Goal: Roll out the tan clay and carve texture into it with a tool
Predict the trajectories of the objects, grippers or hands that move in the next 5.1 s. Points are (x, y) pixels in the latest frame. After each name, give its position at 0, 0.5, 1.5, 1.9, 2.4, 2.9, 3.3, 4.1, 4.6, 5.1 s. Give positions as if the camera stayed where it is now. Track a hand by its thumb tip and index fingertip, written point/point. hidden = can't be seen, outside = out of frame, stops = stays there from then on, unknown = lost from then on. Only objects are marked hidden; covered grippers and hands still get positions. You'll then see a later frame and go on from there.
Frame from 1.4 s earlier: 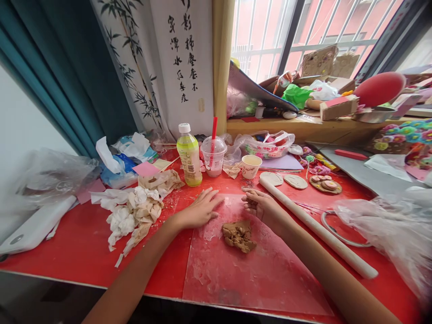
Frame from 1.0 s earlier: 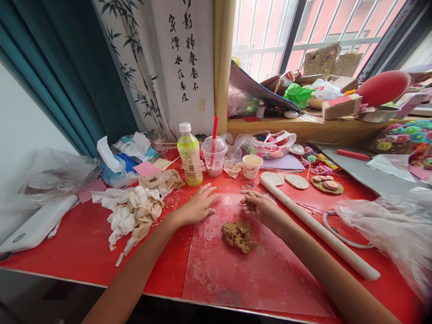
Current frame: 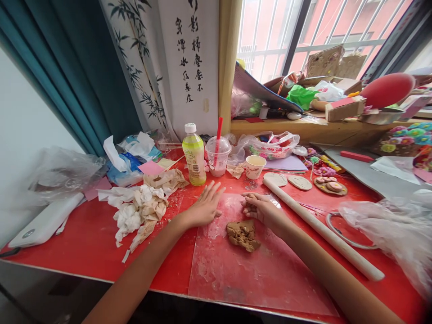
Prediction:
larger hand-sized piece of tan clay: (250, 207) (250, 208) (241, 205) (237, 205) (233, 205) (232, 209) (233, 210) (236, 211) (237, 210) (239, 207)
small ball of tan clay: hidden hidden (230, 195) hidden hidden hidden hidden (228, 205) stops
left hand: (219, 213)/(225, 190) (219, 208)/(228, 195) (238, 208)/(234, 197) (241, 211)/(238, 200) (232, 207)/(230, 207) (230, 208)/(231, 211) (226, 210)/(228, 214) (231, 203)/(230, 210) (232, 201)/(231, 209) (231, 196)/(235, 198)
right hand: (245, 198)/(243, 196) (244, 200)/(242, 197) (243, 195)/(235, 200) (240, 197)/(230, 212) (233, 203)/(227, 209) (232, 204)/(233, 216) (232, 204)/(236, 218) (235, 200)/(237, 222) (237, 200)/(238, 222) (241, 197)/(238, 216)

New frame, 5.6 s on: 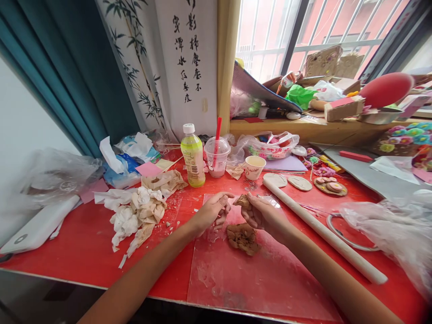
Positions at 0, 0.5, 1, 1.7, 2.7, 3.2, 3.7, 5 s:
larger hand-sized piece of tan clay: (244, 203) (243, 205) (247, 203) (244, 205) (252, 196) (252, 194) (254, 192) (255, 196)
small ball of tan clay: (222, 210) (221, 203) (225, 195) (217, 197) (214, 193) (222, 201) (225, 198) (238, 215)
left hand: (231, 199)/(234, 200) (226, 199)/(225, 208) (233, 200)/(233, 191) (219, 196)/(221, 204) (222, 194)/(223, 192) (228, 200)/(228, 204) (221, 204)/(230, 204) (244, 221)/(250, 217)
right hand: (247, 193)/(240, 207) (245, 195)/(242, 210) (249, 192)/(240, 205) (246, 194)/(237, 206) (253, 189)/(250, 196) (255, 189)/(249, 194) (256, 187)/(249, 190) (255, 188)/(250, 194)

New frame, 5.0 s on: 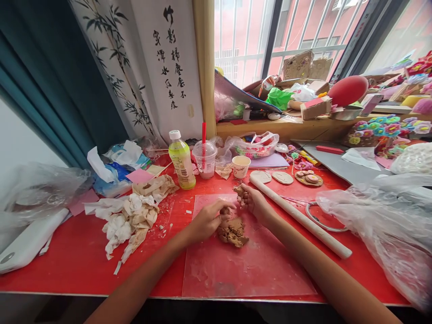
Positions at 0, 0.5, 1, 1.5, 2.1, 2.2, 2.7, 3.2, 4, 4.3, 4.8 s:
small ball of tan clay: (225, 212) (218, 206) (210, 200) (205, 194) (208, 199) (206, 197) (213, 210) (209, 194) (209, 196) (208, 196) (210, 202)
left hand: (231, 217)/(236, 212) (234, 234)/(246, 237) (219, 197)/(221, 193) (212, 191)/(216, 189) (215, 195)/(215, 200) (216, 195)/(214, 198) (219, 199)/(220, 206) (217, 195)/(218, 195) (214, 193)/(215, 201) (214, 192)/(211, 202) (214, 196)/(216, 203)

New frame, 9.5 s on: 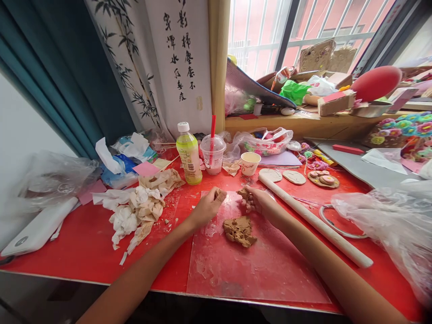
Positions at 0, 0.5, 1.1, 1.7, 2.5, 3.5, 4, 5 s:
larger hand-sized piece of tan clay: (245, 194) (245, 195) (243, 197) (232, 204) (231, 209) (234, 201) (241, 198) (244, 200)
small ball of tan clay: (220, 195) (218, 198) (217, 194) (225, 205) hidden (221, 202) (220, 196) (218, 198)
left hand: (226, 193)/(224, 201) (223, 193)/(223, 204) (221, 190)/(222, 197) (237, 211)/(232, 203) (229, 211)/(227, 212) (234, 205)/(227, 207) (226, 194)/(225, 196) (229, 196)/(225, 203)
right hand: (244, 187)/(239, 196) (244, 188)/(239, 196) (240, 191)/(241, 203) (232, 200)/(225, 192) (229, 206)/(222, 200) (236, 195)/(233, 204) (240, 190)/(236, 194) (241, 191)/(243, 204)

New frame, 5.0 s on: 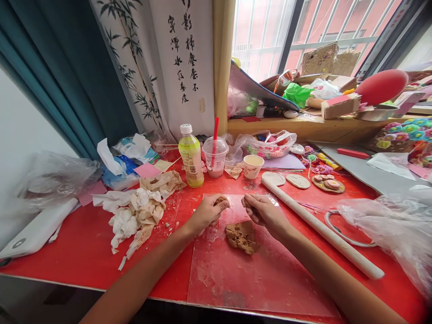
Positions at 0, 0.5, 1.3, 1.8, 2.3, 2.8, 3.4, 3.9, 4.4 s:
small ball of tan clay: (221, 202) (218, 200) (208, 209) (207, 205) (208, 205) (203, 209) (213, 193) (206, 208) (212, 206)
left hand: (232, 201)/(227, 207) (234, 204)/(229, 199) (210, 213)/(213, 211) (212, 210)/(212, 206) (214, 185)/(218, 194) (203, 179)/(207, 203) (225, 195)/(222, 188) (213, 189)/(204, 211) (222, 198)/(218, 197)
right hand: (244, 195)/(247, 209) (245, 195)/(238, 202) (249, 192)/(243, 198) (250, 191)/(243, 198) (248, 193)/(242, 199) (248, 192)/(244, 201) (249, 191)/(244, 200) (249, 191)/(245, 201) (241, 199)/(238, 191)

